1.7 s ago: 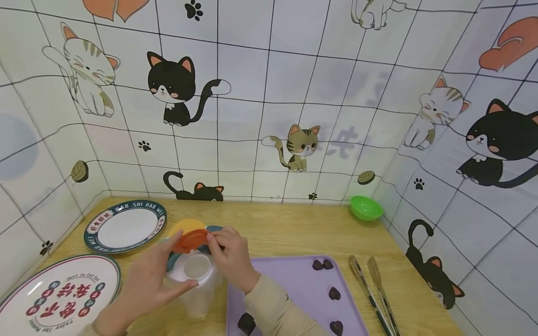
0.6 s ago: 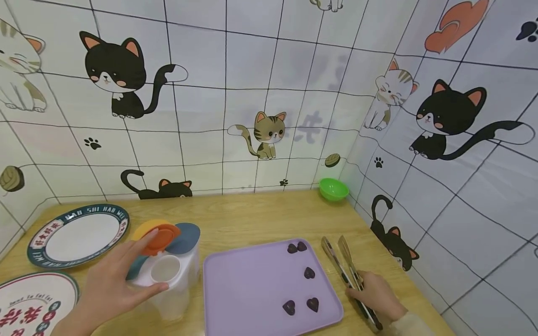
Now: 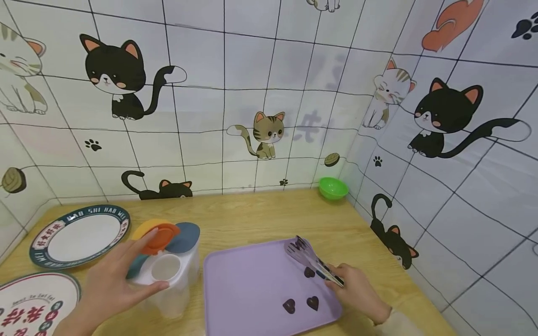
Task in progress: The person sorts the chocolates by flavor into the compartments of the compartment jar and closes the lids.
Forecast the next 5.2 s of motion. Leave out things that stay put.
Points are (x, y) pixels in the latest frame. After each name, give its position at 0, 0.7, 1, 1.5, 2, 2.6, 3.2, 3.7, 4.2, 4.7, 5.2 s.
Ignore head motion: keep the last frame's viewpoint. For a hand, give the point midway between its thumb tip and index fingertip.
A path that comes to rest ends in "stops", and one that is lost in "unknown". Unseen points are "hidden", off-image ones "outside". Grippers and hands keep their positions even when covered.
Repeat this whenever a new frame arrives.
metal tongs: (316, 265) (315, 264) (299, 258) (206, 266) (289, 245) (319, 261) (286, 253) (203, 262) (306, 265) (333, 290) (330, 289)
dark heart-shaped chocolate: (293, 247) (291, 246) (274, 240) hidden hidden hidden hidden hidden hidden hidden hidden
dark heart-shaped chocolate: (302, 245) (302, 245) (302, 245) (302, 245) (301, 245) (300, 245) (257, 229) hidden hidden hidden hidden
right hand: (329, 275) (325, 274) (313, 273) (240, 278) (304, 258) (332, 273) (297, 265) (232, 273) (318, 277) (347, 306) (345, 307)

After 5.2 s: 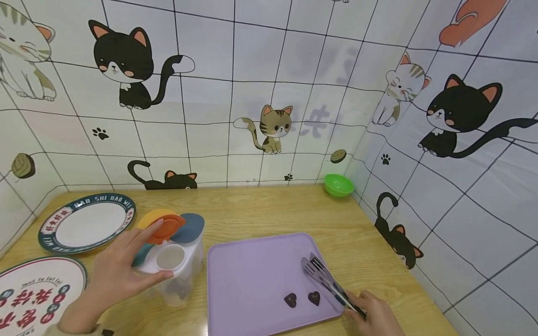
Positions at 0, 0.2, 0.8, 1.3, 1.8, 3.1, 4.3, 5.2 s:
metal tongs: (334, 287) (332, 285) (292, 264) (210, 263) (271, 267) (327, 301) (200, 261) (350, 317)
dark heart-shaped chocolate: (314, 265) (310, 263) (264, 238) hidden hidden hidden hidden hidden
dark heart-shaped chocolate: (290, 300) (290, 300) (290, 300) (290, 300) (290, 300) (300, 278) (170, 256) hidden
right hand: (347, 304) (345, 302) (304, 277) (237, 275) (288, 283) (342, 314) (231, 274) (364, 330)

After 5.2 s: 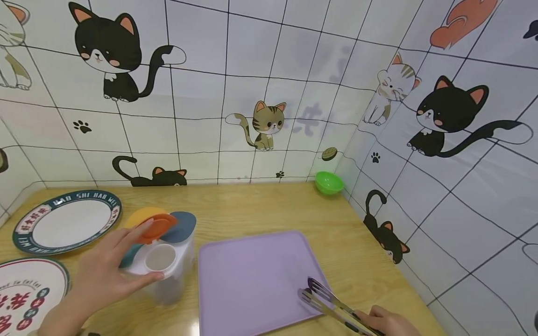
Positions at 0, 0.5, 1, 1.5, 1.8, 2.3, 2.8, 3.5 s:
metal tongs: (343, 313) (296, 292) (223, 261) (253, 256) (331, 252) (339, 268) stops
dark heart-shaped chocolate: (307, 293) (252, 269) (182, 237) hidden hidden hidden hidden hidden

